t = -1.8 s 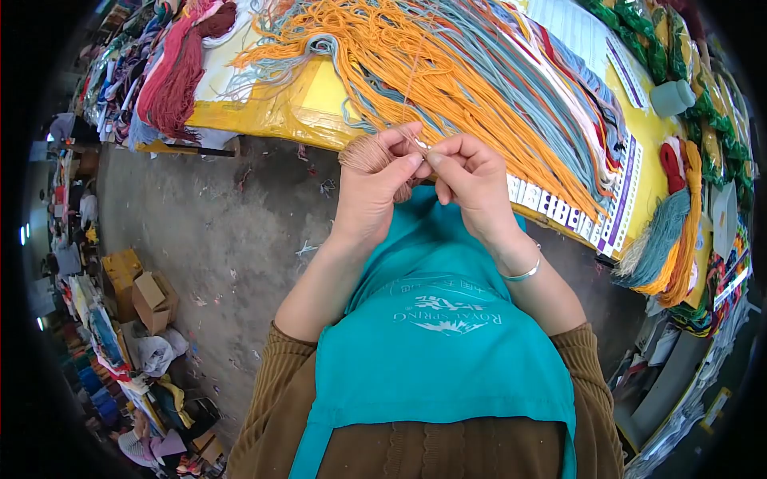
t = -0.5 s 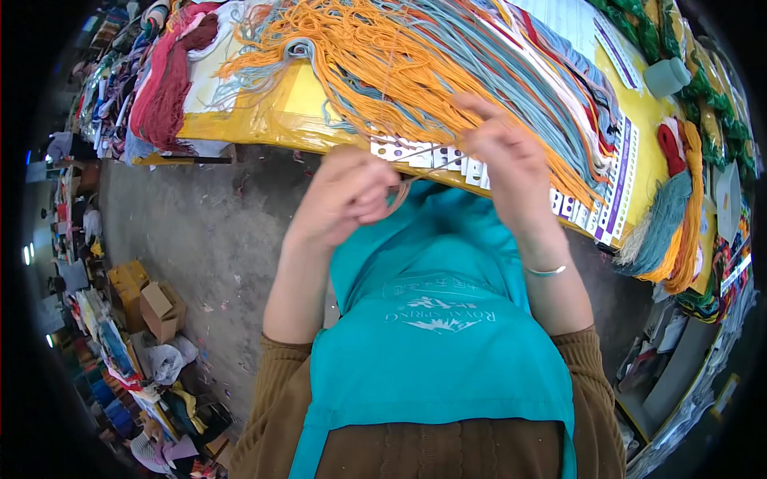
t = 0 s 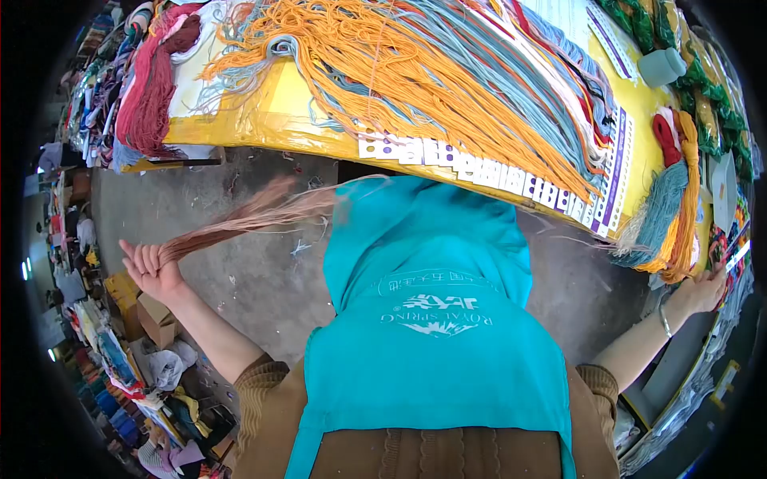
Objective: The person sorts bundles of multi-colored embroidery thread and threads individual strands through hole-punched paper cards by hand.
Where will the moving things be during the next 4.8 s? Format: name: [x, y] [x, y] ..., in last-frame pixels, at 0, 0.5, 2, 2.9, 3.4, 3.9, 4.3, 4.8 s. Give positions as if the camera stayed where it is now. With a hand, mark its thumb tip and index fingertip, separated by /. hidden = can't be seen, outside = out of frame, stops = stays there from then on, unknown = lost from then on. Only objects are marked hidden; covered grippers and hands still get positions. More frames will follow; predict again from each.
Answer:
light brown thread bundle: [210, 236] [309, 203] [366, 141] [356, 126] [340, 119] [321, 143] [319, 150] [356, 186]
light brown thread strand: [575, 237] [432, 177] [429, 145] [413, 132] [414, 129] [468, 111] [609, 88] [520, 67]
left hand: [126, 254]/[124, 239] [405, 180]/[408, 188] [422, 144]/[427, 153] [380, 114]/[385, 130] [375, 109]/[391, 111] [326, 134]/[363, 121] [350, 142]/[382, 129] [349, 136]/[403, 145]
right hand: [722, 263]/[719, 257] [446, 194]/[438, 165] [436, 147]/[444, 142] [433, 126]/[441, 130] [433, 128]/[444, 142] [500, 107]/[484, 127] [699, 107]/[647, 109] [659, 56]/[577, 63]

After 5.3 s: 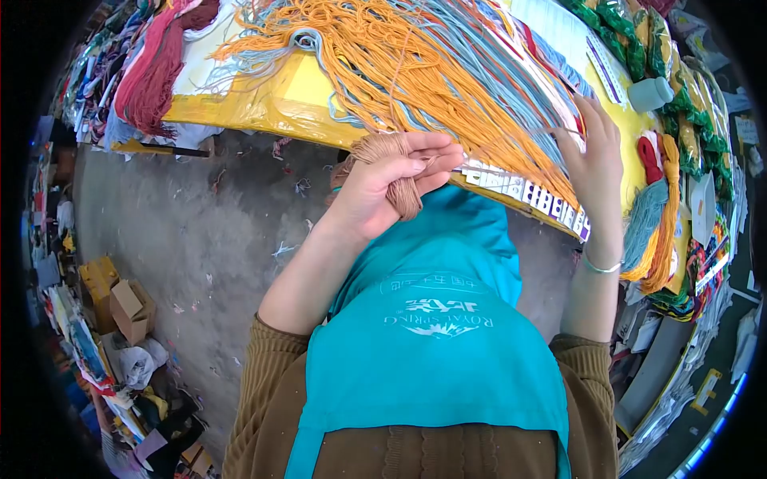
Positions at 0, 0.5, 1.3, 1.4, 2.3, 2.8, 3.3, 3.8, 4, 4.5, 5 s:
light brown thread bundle: [388, 158] [384, 153] [379, 139] [372, 133] [377, 120] [385, 112] stops
light brown thread strand: [515, 168] [525, 142] [445, 167] [453, 166] [524, 166] stops
left hand: [418, 158]/[444, 140] [420, 161]/[442, 133] [423, 147]/[434, 157] [417, 142]/[426, 150] [415, 129]/[420, 138] [418, 122]/[423, 133] stops
right hand: [568, 129]/[574, 103] [453, 157]/[445, 149] [484, 124]/[481, 119] [509, 102]/[506, 93] [533, 33]/[536, 24] [532, 30]/[537, 21] stops

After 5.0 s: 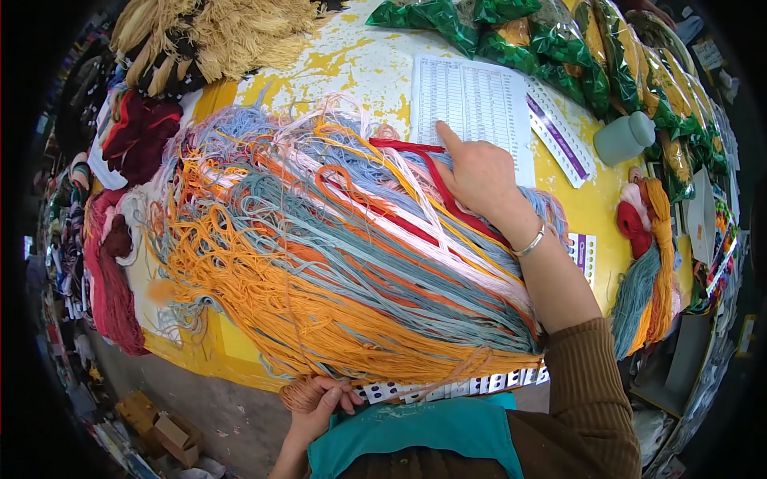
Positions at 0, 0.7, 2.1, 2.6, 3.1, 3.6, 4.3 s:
light brown thread bundle: [302, 394] [301, 395] outside [331, 453] [313, 446] [228, 441] [322, 441]
light brown thread strand: hidden hidden hidden hidden [350, 440] [617, 327] [371, 442]
left hand: [335, 390]/[346, 391] [335, 391]/[346, 390] [261, 477]/[267, 467] [325, 443]/[347, 425] [329, 438]/[347, 429] [172, 476]/[160, 461] [364, 442]/[373, 432]
right hand: [436, 163]/[446, 128] [435, 164]/[452, 130] [327, 476]/[322, 467] [349, 443]/[344, 442] [367, 435]/[361, 437] [702, 319]/[698, 320] [377, 451]/[363, 435]

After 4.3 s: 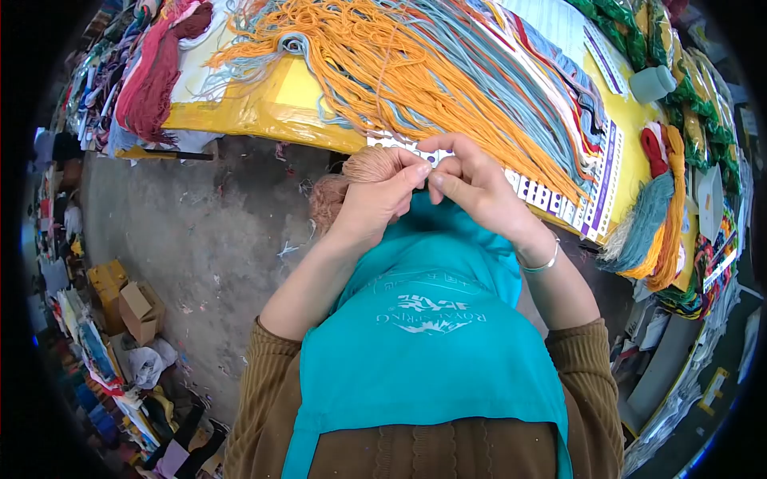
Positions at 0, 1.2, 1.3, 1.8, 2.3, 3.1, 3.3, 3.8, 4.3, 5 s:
light brown thread bundle: [364, 166] [368, 139] [359, 135] [381, 130] [387, 133] [239, 103] [280, 112] [375, 156] [374, 152] [223, 141]
light brown thread strand: [429, 171] [423, 146] [417, 144] [432, 133] [433, 135] [342, 104] [359, 117] hidden hidden hidden
light brown thread strand: hidden hidden hidden hidden hidden hidden hidden hidden [399, 134] [575, 233]
left hand: [421, 168]/[432, 165] [410, 140]/[417, 149] [403, 138]/[411, 145] [429, 137]/[440, 152] [433, 142]/[442, 165] [196, 47]/[205, 44] [270, 66]/[291, 57] [381, 116]/[421, 109] [376, 107]/[414, 100] [141, 103]/[158, 80]
right hand: [435, 181]/[425, 156] [439, 149]/[444, 148] [435, 150]/[443, 148] [435, 132]/[442, 139] [429, 141]/[444, 137] [443, 147]/[442, 135] [442, 146]/[442, 134] [393, 147]/[391, 141] [417, 139]/[413, 142] [729, 255]/[726, 264]

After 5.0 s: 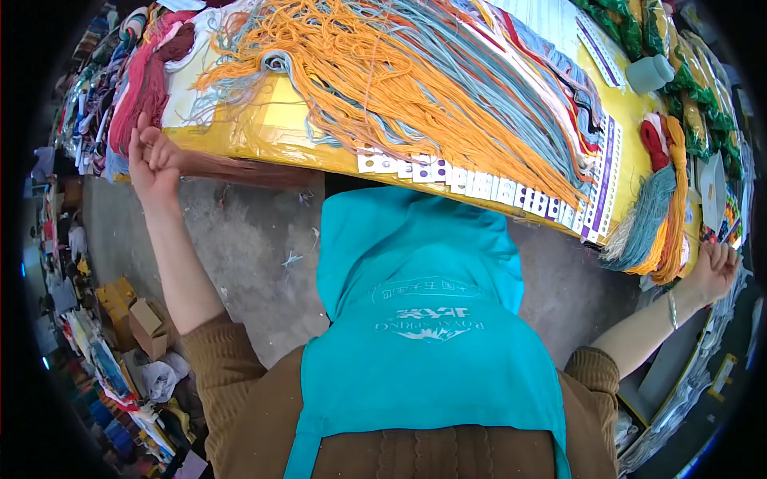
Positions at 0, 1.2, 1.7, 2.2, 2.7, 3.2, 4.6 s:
light brown thread bundle: [216, 166] [306, 138] [384, 168] [381, 161] [371, 156] [389, 159] [368, 186]
light brown thread strand: [575, 234] [401, 146] [442, 161] [438, 159] [430, 158] [445, 163] hidden
left hand: [131, 137]/[145, 113] [338, 112]/[336, 93] [439, 172]/[441, 165] [428, 162]/[433, 161] [418, 158]/[419, 168] [441, 167]/[443, 181] [368, 139]/[410, 127]
right hand: [732, 253]/[729, 262] [457, 159]/[459, 160] [457, 161]/[457, 161] [452, 162]/[454, 160] [445, 166]/[450, 162] [434, 164]/[452, 158] [402, 169]/[401, 161]

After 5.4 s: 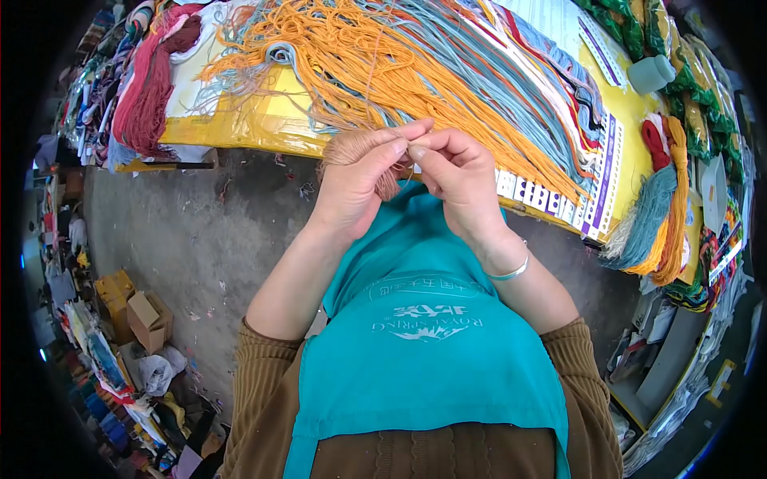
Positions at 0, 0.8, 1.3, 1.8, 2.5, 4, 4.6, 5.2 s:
light brown thread bundle: [357, 148] [310, 161] [186, 219] [384, 162] [392, 152] [400, 140] [253, 113] [378, 171]
light brown thread strand: [410, 145] [417, 147] [583, 245] [453, 161] [448, 157] [453, 145] [356, 116] hidden
left hand: [398, 143]/[421, 129] [322, 136]/[316, 157] [98, 238]/[93, 220] [433, 164]/[443, 162] [438, 160]/[445, 161] [457, 154]/[454, 172] [218, 45]/[219, 50] [378, 127]/[422, 114]
right hand: [417, 148]/[416, 149] [528, 129]/[527, 136] [709, 271]/[707, 267] [468, 159]/[465, 162] [462, 160]/[465, 162] [452, 145]/[460, 151] [459, 156]/[460, 147] [406, 159]/[404, 151]

